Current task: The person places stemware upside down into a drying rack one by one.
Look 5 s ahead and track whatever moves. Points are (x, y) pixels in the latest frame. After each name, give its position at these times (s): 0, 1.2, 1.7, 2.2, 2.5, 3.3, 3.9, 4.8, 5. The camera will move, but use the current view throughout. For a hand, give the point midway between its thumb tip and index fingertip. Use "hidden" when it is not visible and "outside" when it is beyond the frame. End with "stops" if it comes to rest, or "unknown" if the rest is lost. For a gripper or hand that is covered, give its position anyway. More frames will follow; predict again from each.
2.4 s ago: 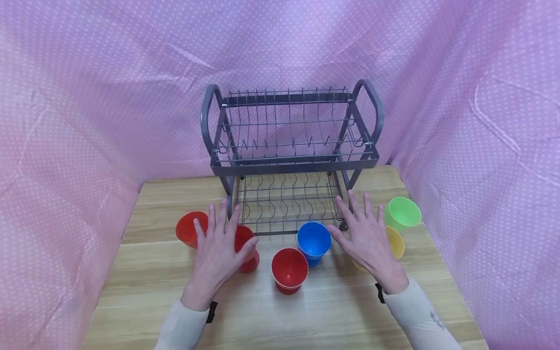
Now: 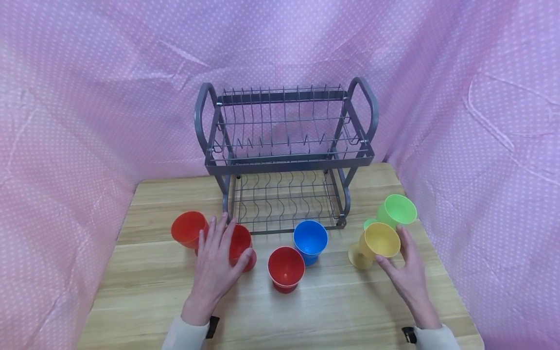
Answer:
yellow plastic wine glass: (376, 244) (376, 246) (376, 242) (368, 238) (357, 238) (328, 233) (313, 233) (300, 231) (299, 230)
left hand: (240, 238) (240, 238) (241, 236) (250, 231) (254, 227) (256, 223) (256, 223) (267, 227) (270, 228)
right hand: (390, 244) (382, 249) (381, 244) (373, 236) (360, 232) (328, 229) (309, 232) (285, 237) (283, 237)

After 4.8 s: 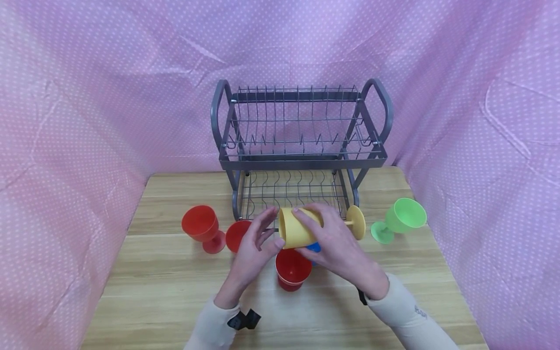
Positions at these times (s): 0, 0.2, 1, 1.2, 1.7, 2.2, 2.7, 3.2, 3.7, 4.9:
yellow plastic wine glass: (311, 226) (310, 225) (310, 225) (308, 222) (307, 215) (304, 213) (306, 212) (310, 212) (320, 209) (351, 194)
left hand: (276, 223) (279, 224) (280, 225) (278, 224) (273, 220) (270, 220) (271, 220) (275, 221) (275, 214) (235, 178)
right hand: (293, 234) (291, 234) (291, 235) (298, 235) (326, 235) (326, 231) (324, 217) (317, 211) (329, 207) (360, 193)

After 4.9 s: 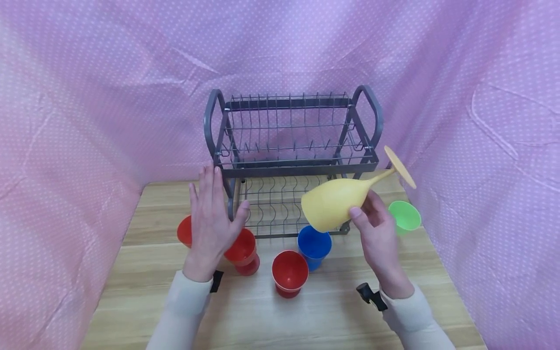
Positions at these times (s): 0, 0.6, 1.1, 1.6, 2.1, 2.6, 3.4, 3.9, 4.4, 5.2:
yellow plastic wine glass: (345, 197) (356, 167) (351, 141) (359, 113) (362, 93) (351, 93) (341, 106) (337, 110) stops
right hand: (353, 196) (364, 166) (359, 140) (365, 110) (365, 87) (352, 87) (343, 97) (338, 101) (342, 98) (361, 147)

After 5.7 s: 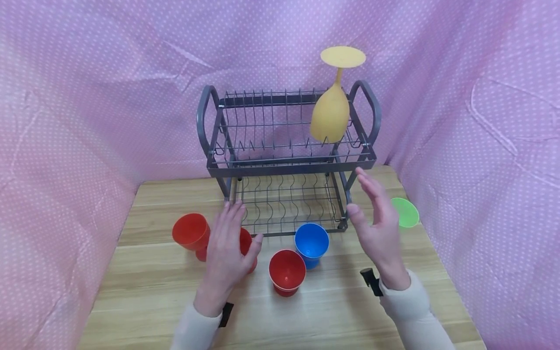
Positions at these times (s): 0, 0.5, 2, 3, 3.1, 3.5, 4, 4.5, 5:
blue plastic wine glass: (312, 244) (312, 244) (312, 244) (321, 235) (322, 234) (321, 231) (316, 228) stops
left hand: (251, 223) (260, 235) (259, 240) (261, 237) (262, 237) (263, 232) (268, 230) (279, 230) (287, 231)
right hand: (352, 190) (336, 222) (315, 247) (325, 238) (325, 237) (324, 234) (317, 233) (310, 237) (303, 240)

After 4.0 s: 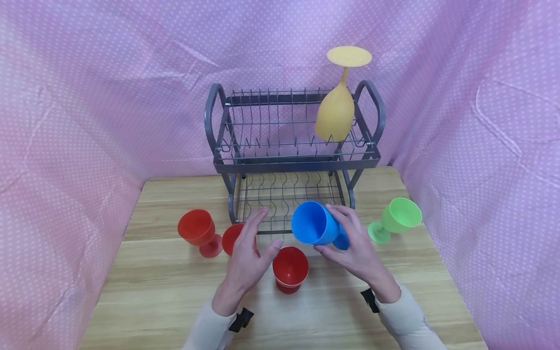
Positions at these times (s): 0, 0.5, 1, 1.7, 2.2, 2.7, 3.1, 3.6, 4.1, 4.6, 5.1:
blue plastic wine glass: (319, 226) (318, 226) (316, 228) (317, 228) (315, 227) (310, 221) stops
left hand: (272, 226) (283, 227) (290, 228) (294, 231) (292, 230) (284, 225) (280, 224) (275, 223) stops
right hand: (321, 231) (313, 234) (306, 237) (303, 241) (303, 241) (309, 238) (320, 238) (323, 238) (321, 228) (318, 223) (316, 221)

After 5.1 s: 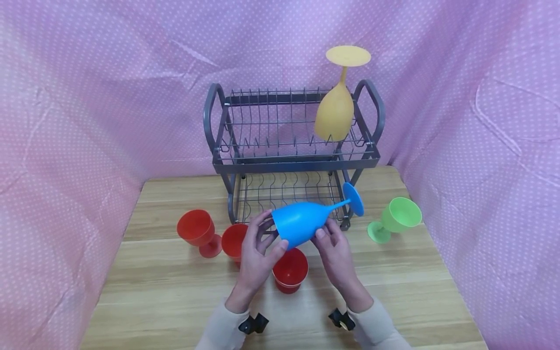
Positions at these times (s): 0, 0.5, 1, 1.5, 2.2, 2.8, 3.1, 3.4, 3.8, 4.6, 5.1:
blue plastic wine glass: (310, 219) (311, 219) (319, 215) (326, 212) (329, 207) (332, 201) (334, 191) (341, 173) (346, 150) (333, 111) (318, 97)
left hand: (276, 228) (276, 228) (273, 225) (255, 213) (227, 185) (227, 180) stops
right hand: (316, 221) (318, 220) (328, 216) (335, 213) (337, 210) (339, 204) (342, 194) (347, 176) (352, 152) (339, 108) (322, 91)

